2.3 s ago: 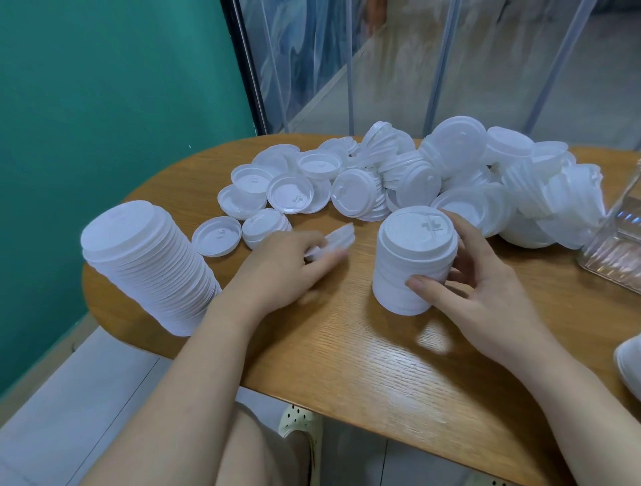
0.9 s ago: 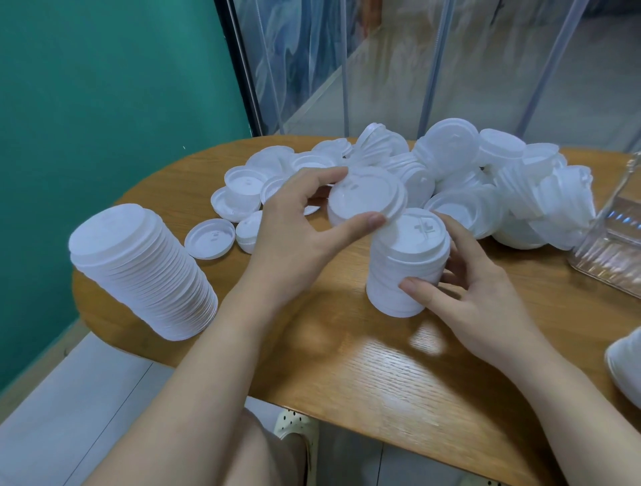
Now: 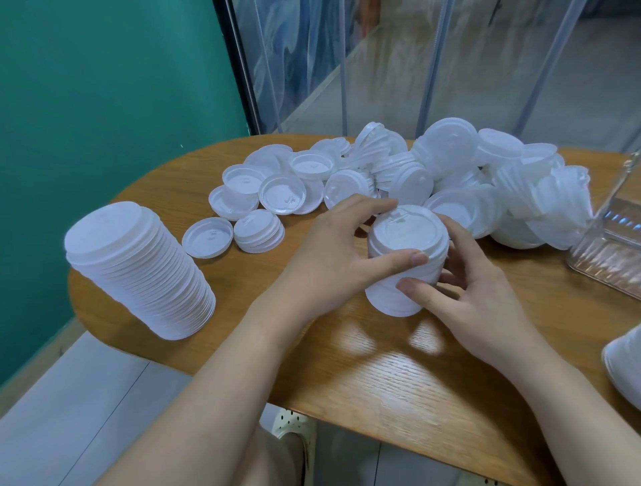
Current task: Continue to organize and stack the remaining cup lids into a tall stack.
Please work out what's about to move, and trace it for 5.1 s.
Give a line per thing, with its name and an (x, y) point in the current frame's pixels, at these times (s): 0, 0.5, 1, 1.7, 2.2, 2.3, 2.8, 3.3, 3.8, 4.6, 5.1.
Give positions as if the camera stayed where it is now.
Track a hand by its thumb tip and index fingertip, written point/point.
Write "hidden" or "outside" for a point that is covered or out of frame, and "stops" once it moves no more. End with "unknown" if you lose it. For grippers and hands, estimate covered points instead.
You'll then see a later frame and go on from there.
tall stack of white cup lids: (405, 265) (403, 261) (393, 264) (388, 269) (389, 269) (391, 270) (392, 272) (393, 272) (390, 268) (389, 267) (395, 269)
small bunch of nested white lids: (258, 230) (258, 230) (268, 230) (271, 216) (315, 210) (328, 203) (378, 227) (395, 238) (394, 237) (394, 237) hidden
white plastic cup lid: hidden hidden hidden hidden (272, 257) (272, 257) (272, 257) (272, 257) (272, 257) (291, 207) (398, 225)
left hand: (421, 255)/(397, 204) (319, 224)/(312, 208) (290, 238)/(276, 223) (302, 228)/(261, 195) (341, 231)/(304, 183) (354, 227)/(319, 177) (398, 254)/(377, 202) (414, 266)/(395, 211) (326, 247)/(303, 209) (329, 233)/(294, 183) (421, 259)/(394, 198)
right hand: (406, 289)/(423, 212) (405, 291)/(423, 212) (393, 298)/(410, 212) (393, 304)/(408, 219) (393, 303)/(406, 220) (387, 300)/(402, 221) (389, 298)/(402, 227) (393, 299)/(418, 208) (394, 303)/(413, 213) (392, 301)/(415, 211) (390, 297)/(415, 219)

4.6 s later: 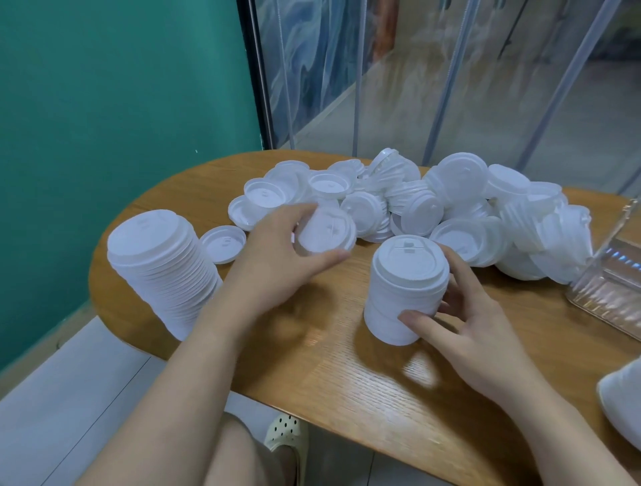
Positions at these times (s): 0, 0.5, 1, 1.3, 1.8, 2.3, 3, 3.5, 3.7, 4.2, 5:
white plastic cup lid: (325, 231) (425, 257) (429, 260) (424, 259) (417, 257) (412, 259) (412, 259) (412, 259) (412, 259) (412, 259) hidden
white plastic cup lid: (301, 219) (301, 219) (301, 219) (301, 219) (301, 219) (301, 219) (332, 241) (324, 272) (324, 271) (350, 222) (415, 257)
left hand: (347, 253)/(317, 203) (435, 286)/(411, 227) (435, 283)/(410, 222) (432, 279)/(404, 219) (426, 274)/(401, 223) (351, 234)/(346, 223) (313, 235)/(319, 243) (302, 249)/(302, 261) (343, 276)/(312, 256) (369, 239)/(338, 204) (425, 280)/(405, 228)
right hand: (405, 322)/(431, 241) (402, 317)/(431, 249) (399, 317)/(441, 234) (405, 320)/(448, 231) (404, 320)/(432, 236) (402, 319)/(431, 239) (407, 322)/(431, 239) (407, 327)/(435, 244) (410, 330)/(436, 245) (408, 329)/(435, 249) (402, 325)/(434, 243)

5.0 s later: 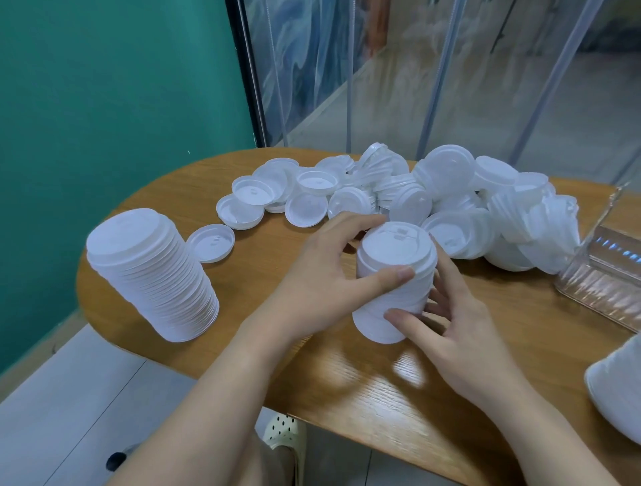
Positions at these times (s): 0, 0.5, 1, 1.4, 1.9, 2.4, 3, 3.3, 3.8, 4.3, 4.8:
tall stack of white cup lids: (393, 287) (394, 284) (401, 269) (407, 270) (401, 273) (402, 274) (397, 271) (395, 270) (393, 263) stops
white plastic cup lid: (398, 250) (399, 249) (415, 235) (415, 235) (415, 235) hidden hidden hidden hidden hidden hidden
small bunch of nested white lids: (350, 203) (350, 203) (353, 204) (351, 202) (383, 217) (409, 237) (408, 232) (401, 231) stops
white plastic cup lid: (317, 181) (317, 181) (317, 181) (317, 181) (317, 181) (317, 181) (317, 181) (317, 181) (317, 181) (320, 180) (307, 225)
left hand: (408, 272)/(389, 221) (405, 269)/(387, 224) (371, 218)/(334, 181) (363, 215)/(334, 186) (403, 239)/(370, 176) (429, 256)/(403, 205) (437, 252)/(405, 200) (428, 242)/(396, 197) (337, 210)/(337, 200) (310, 188)/(316, 187) (292, 230)/(292, 228)
right hand: (388, 318)/(417, 235) (391, 320)/(424, 231) (398, 308)/(436, 224) (402, 307)/(441, 223) (390, 300)/(430, 223) (397, 308)/(448, 218) (390, 304)/(443, 212) (386, 302)/(432, 214) (387, 301)/(439, 208) (385, 302)/(435, 218) (375, 306)/(413, 234)

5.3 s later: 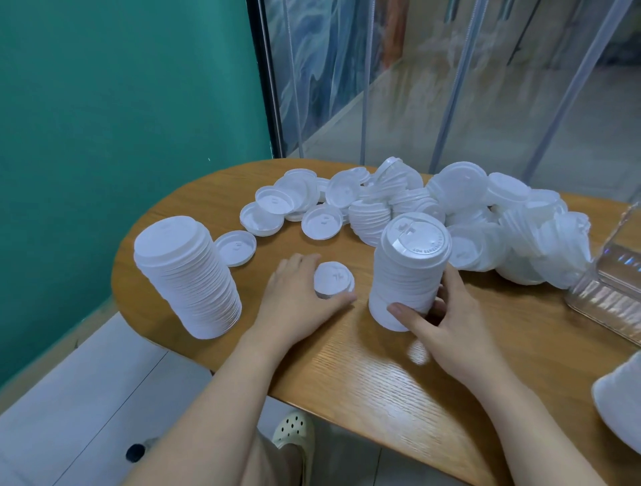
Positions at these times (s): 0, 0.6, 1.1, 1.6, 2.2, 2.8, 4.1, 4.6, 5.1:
white plastic cup lid: (334, 280) (422, 232) (419, 236) (417, 237) (415, 237) (417, 237) (417, 237) hidden hidden
white plastic cup lid: (322, 222) (322, 222) (322, 222) (322, 222) (322, 222) (324, 221) (331, 263) (411, 214) (417, 233)
left hand: (353, 291)/(322, 260) (447, 263)/(413, 204) (444, 255)/(411, 205) (437, 259)/(412, 214) (436, 250)/(410, 219) (329, 236)/(325, 222) (348, 273)/(320, 250) (421, 237)/(397, 199) (429, 254)/(405, 213)

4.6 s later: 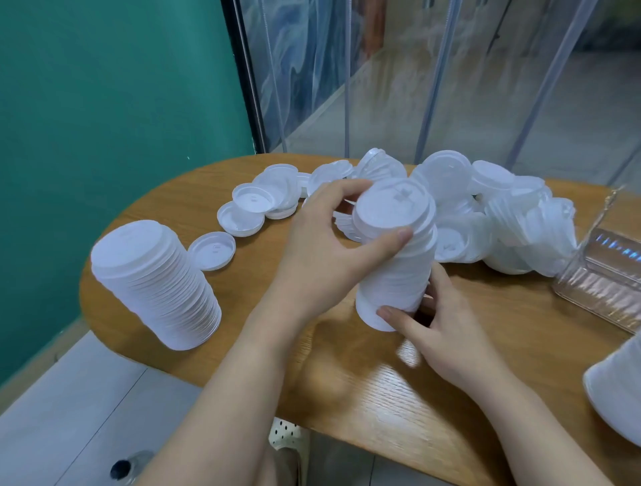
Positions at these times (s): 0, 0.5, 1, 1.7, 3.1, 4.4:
white plastic cup lid: (394, 207) (401, 227) (405, 230) (405, 230) hidden hidden
small bunch of nested white lids: (352, 208) (352, 208) (352, 208) (353, 212) (402, 222) (399, 220)
left hand: (403, 232)/(377, 192) (414, 249)/(388, 206) (325, 203)/(323, 188) (357, 215)/(345, 215) (415, 230)/(399, 200) (416, 288)/(386, 238)

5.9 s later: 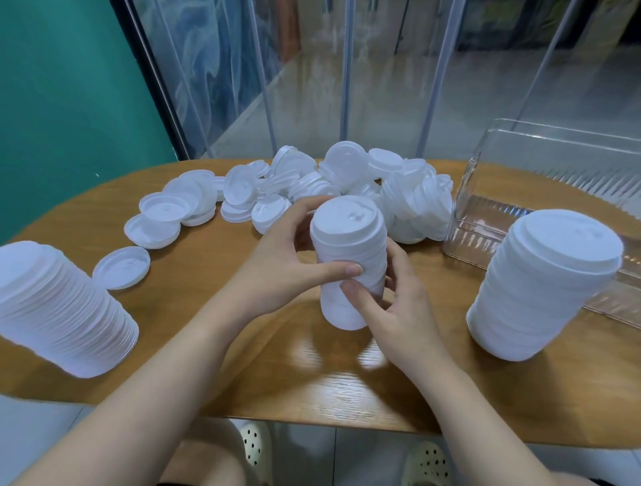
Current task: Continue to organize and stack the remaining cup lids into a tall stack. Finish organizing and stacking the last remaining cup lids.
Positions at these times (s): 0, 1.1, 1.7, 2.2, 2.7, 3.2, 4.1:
tall stack of white cup lids: (351, 264) (353, 267) (349, 265) (402, 279) (439, 287) (446, 286) (446, 286)
small bunch of nested white lids: (348, 222) (355, 228) (346, 224) (406, 236) (448, 242) (456, 242) (456, 242)
left hand: (354, 269)/(338, 204) (372, 241)/(358, 211) (312, 262)/(329, 251) (379, 286)/(384, 266) (413, 293)/(427, 279) (298, 272)/(312, 267) (269, 214)/(244, 206)
right hand: (340, 282)/(369, 230) (349, 290)/(368, 235) (347, 325)/(372, 274) (401, 333)/(419, 311) (440, 340)/(452, 328) (389, 383)/(396, 367) (293, 282)/(296, 278)

